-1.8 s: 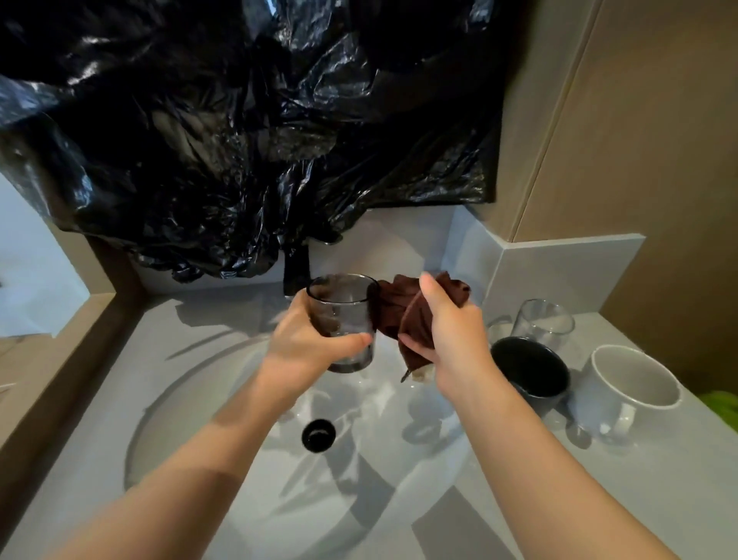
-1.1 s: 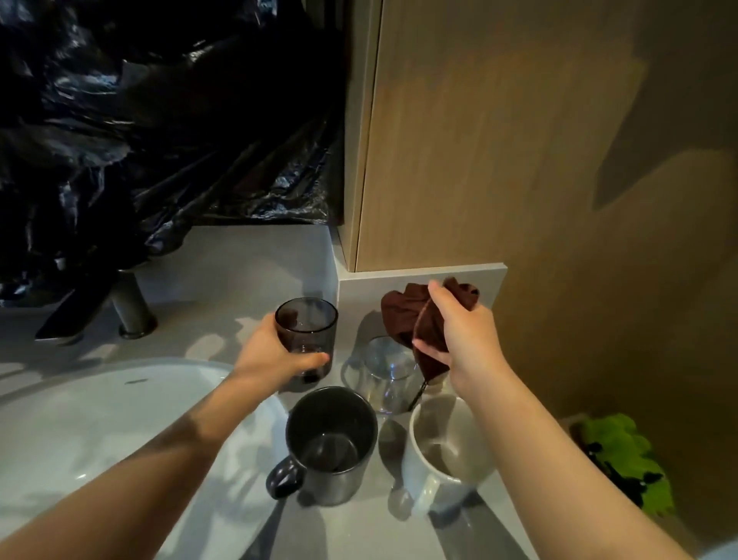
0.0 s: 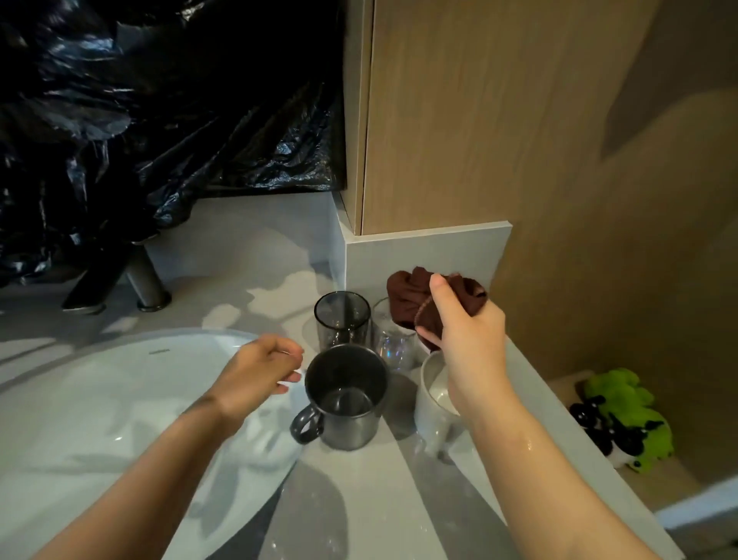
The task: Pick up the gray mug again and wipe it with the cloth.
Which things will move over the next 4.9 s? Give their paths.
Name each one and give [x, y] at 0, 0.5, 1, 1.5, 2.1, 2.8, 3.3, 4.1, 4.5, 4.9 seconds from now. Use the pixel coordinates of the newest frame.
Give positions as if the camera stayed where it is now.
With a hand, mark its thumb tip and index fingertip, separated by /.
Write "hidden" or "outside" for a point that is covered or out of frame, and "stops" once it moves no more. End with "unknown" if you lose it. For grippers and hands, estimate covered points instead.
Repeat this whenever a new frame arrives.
dark gray mug: [346, 395] [343, 399] [238, 413] [74, 461] [51, 425] [44, 423] [68, 466] [59, 433] [53, 439] [39, 451]
brown cloth: [424, 300] [391, 376] [301, 388] [158, 454] [184, 456] [184, 459] [80, 457] [90, 426] [91, 421] [77, 427]
left hand: [297, 354]/[302, 355] [307, 409]/[316, 439] [193, 392]/[182, 430] [49, 452]/[42, 481] [12, 485]/outside [39, 451]/[37, 461] [69, 461]/[37, 476] [67, 410]/[41, 428] [68, 404]/[39, 427] [52, 410]/[19, 429]
right hand: [433, 272]/[437, 277] [396, 351]/[391, 368] [307, 367]/[298, 387] [156, 434]/[155, 446] [180, 432]/[186, 453] [182, 430]/[185, 458] [5, 518]/[58, 446] [74, 416]/[81, 360] [63, 440]/[62, 387] [66, 444]/[35, 402]

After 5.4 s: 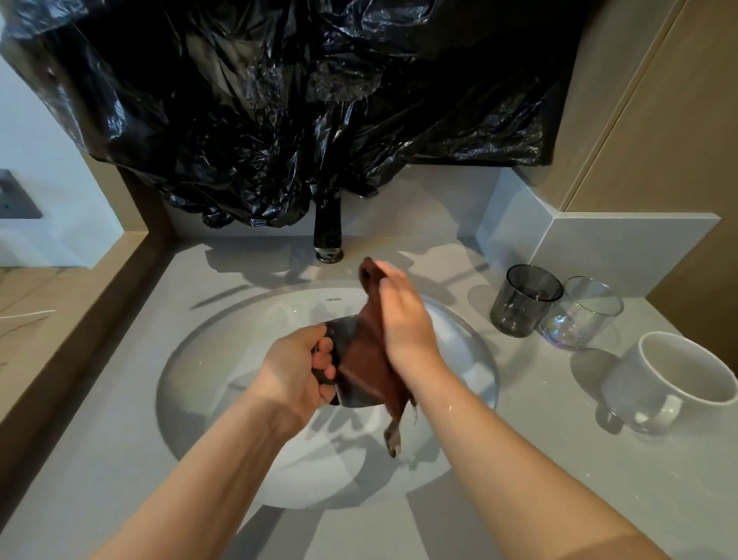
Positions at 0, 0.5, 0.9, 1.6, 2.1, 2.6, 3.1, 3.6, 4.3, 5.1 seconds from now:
dark gray mug: [351, 361] [341, 343] [344, 335] [357, 347] [356, 338] [349, 334] [360, 325] [368, 325] [368, 351] [352, 324]
brown cloth: [374, 351] [358, 352] [357, 363] [385, 355] [386, 365] [382, 342] [370, 382] [425, 377] [414, 360] [392, 354]
left hand: [323, 329]/[321, 347] [320, 311]/[320, 331] [319, 300]/[318, 323] [319, 312]/[311, 338] [309, 317]/[288, 330] [311, 314]/[285, 329] [344, 277]/[327, 293] [364, 277]/[384, 302] [378, 317]/[366, 298] [350, 290]/[362, 281]
right hand: [383, 278]/[371, 254] [370, 287]/[370, 258] [357, 308]/[374, 276] [402, 281]/[366, 294] [387, 278]/[351, 299] [393, 253]/[364, 263] [399, 297]/[350, 304] [400, 285]/[368, 302] [403, 290]/[364, 306] [388, 281]/[374, 275]

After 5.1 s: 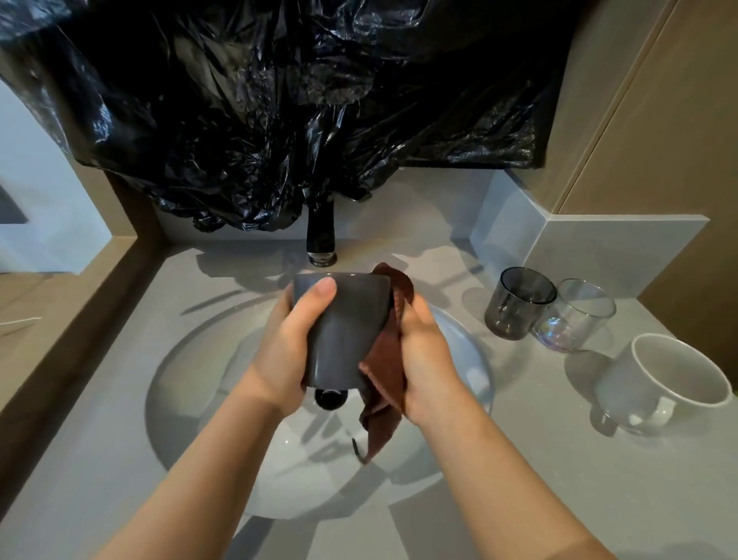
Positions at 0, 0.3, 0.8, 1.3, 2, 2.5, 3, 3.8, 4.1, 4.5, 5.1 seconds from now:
dark gray mug: [345, 331] [369, 358] [342, 321] [339, 320] [330, 316] [331, 291] [336, 328] [354, 331] [352, 348] [331, 342] [347, 327]
brown cloth: [386, 360] [412, 395] [389, 344] [381, 366] [373, 351] [357, 358] [386, 354] [401, 366] [400, 305] [385, 365] [387, 364]
left hand: [343, 297]/[355, 286] [385, 373]/[376, 284] [319, 279]/[353, 286] [353, 291]/[315, 259] [319, 274]/[309, 263] [328, 293]/[303, 274] [336, 315]/[348, 288] [336, 315]/[349, 300] [331, 334]/[352, 312] [325, 327]/[336, 293] [360, 327]/[337, 299]
right hand: [382, 286]/[367, 281] [385, 292]/[385, 298] [395, 268]/[378, 272] [391, 275]/[357, 284] [369, 274]/[357, 274] [376, 283]/[371, 269] [388, 283]/[370, 277] [401, 258]/[367, 278] [399, 259]/[376, 260] [387, 281]/[370, 273] [406, 288]/[389, 290]

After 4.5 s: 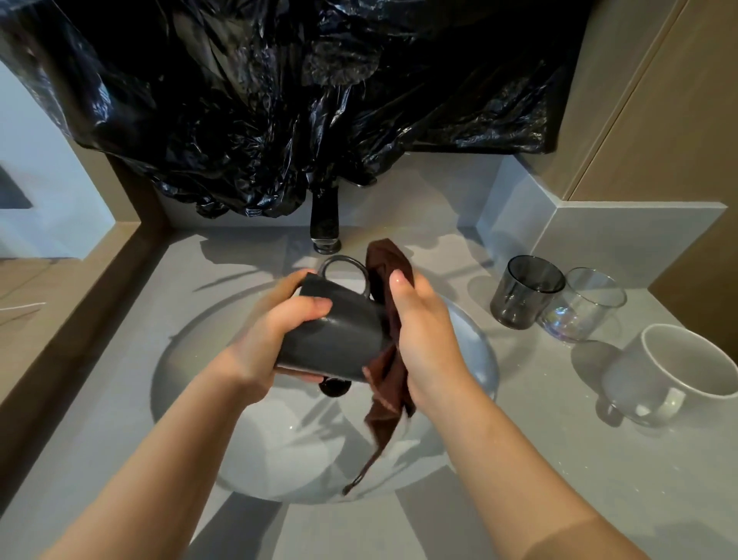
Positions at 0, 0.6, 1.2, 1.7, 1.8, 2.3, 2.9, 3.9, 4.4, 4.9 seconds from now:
dark gray mug: [334, 328] [351, 313] [342, 339] [322, 360] [327, 361] [336, 333] [359, 313] [353, 309] [356, 309] [349, 314]
brown cloth: [389, 352] [391, 351] [367, 288] [376, 309] [391, 327] [393, 418] [387, 388] [386, 394] [356, 389] [355, 389]
left hand: [329, 312]/[340, 279] [364, 313]/[341, 285] [349, 356]/[336, 293] [323, 372]/[351, 327] [325, 368]/[357, 332] [325, 283]/[356, 309] [336, 280]/[353, 281] [315, 251]/[356, 277] [326, 268]/[344, 259] [325, 274]/[343, 273]
right hand: [392, 267]/[375, 259] [411, 274]/[394, 277] [359, 251]/[371, 262] [343, 422]/[319, 355] [328, 412]/[310, 348] [322, 388]/[337, 346] [363, 325]/[340, 308] [341, 345]/[340, 332] [334, 325]/[329, 301] [334, 324]/[323, 312]

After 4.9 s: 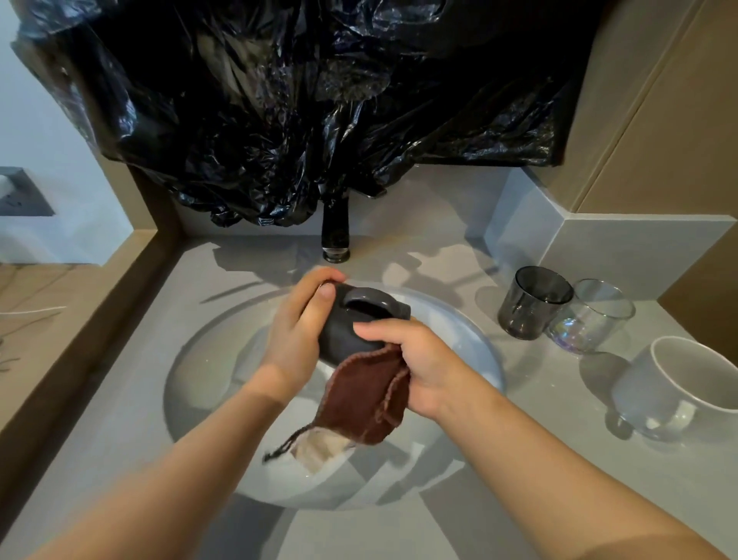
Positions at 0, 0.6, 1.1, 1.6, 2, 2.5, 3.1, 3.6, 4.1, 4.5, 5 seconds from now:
dark gray mug: [359, 321] [369, 322] [371, 318] [366, 315] [366, 321] [355, 334] [362, 322] [365, 318] [369, 344] [361, 354] [358, 341]
brown cloth: [364, 395] [376, 411] [390, 405] [388, 400] [403, 409] [384, 419] [383, 403] [398, 397] [422, 407] [415, 375] [384, 313]
left hand: [337, 282]/[353, 281] [337, 269]/[354, 274] [345, 265]/[367, 279] [346, 264]/[366, 287] [325, 249]/[373, 287] [349, 274]/[364, 300] [346, 269]/[360, 292] [344, 264]/[364, 282] [385, 283]/[361, 319] [346, 295]/[326, 332] [333, 291]/[322, 331]
right hand: [344, 331]/[333, 319] [348, 358]/[334, 319] [346, 345]/[345, 326] [350, 350]/[343, 332] [361, 365]/[351, 358] [356, 380]/[338, 338] [337, 357]/[341, 345] [342, 349]/[340, 328] [363, 370]/[357, 355] [365, 342]/[372, 326] [381, 316]/[378, 298]

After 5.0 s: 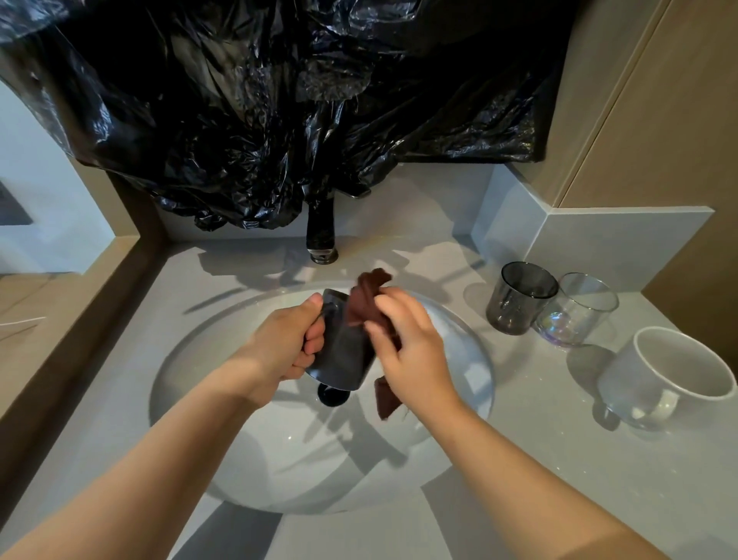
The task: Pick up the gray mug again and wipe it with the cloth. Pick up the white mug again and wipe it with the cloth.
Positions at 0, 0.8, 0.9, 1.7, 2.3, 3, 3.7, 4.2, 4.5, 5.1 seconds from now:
dark gray mug: [343, 343] [405, 324] [441, 324] [524, 363] [595, 370] [592, 354] stops
brown cloth: [371, 314] [486, 344] [532, 346] [542, 389] [605, 462] [494, 441] [460, 355] [421, 333] [511, 352] outside
left hand: [319, 293]/[308, 334] [358, 291]/[343, 340] [388, 293]/[378, 340] [449, 334]/[449, 375] [518, 354]/[533, 395] [446, 379]/[454, 381] [425, 314]/[418, 307] [402, 304]/[416, 300] [477, 290]/[502, 291] [661, 391]/[661, 399]
right hand: [368, 317]/[365, 299] [489, 287]/[501, 279] [540, 287]/[552, 277] [530, 401]/[499, 372] [610, 479]/[572, 457] [493, 445]/[465, 411] [506, 315]/[499, 320] [467, 332]/[456, 307] [525, 312]/[514, 315] outside

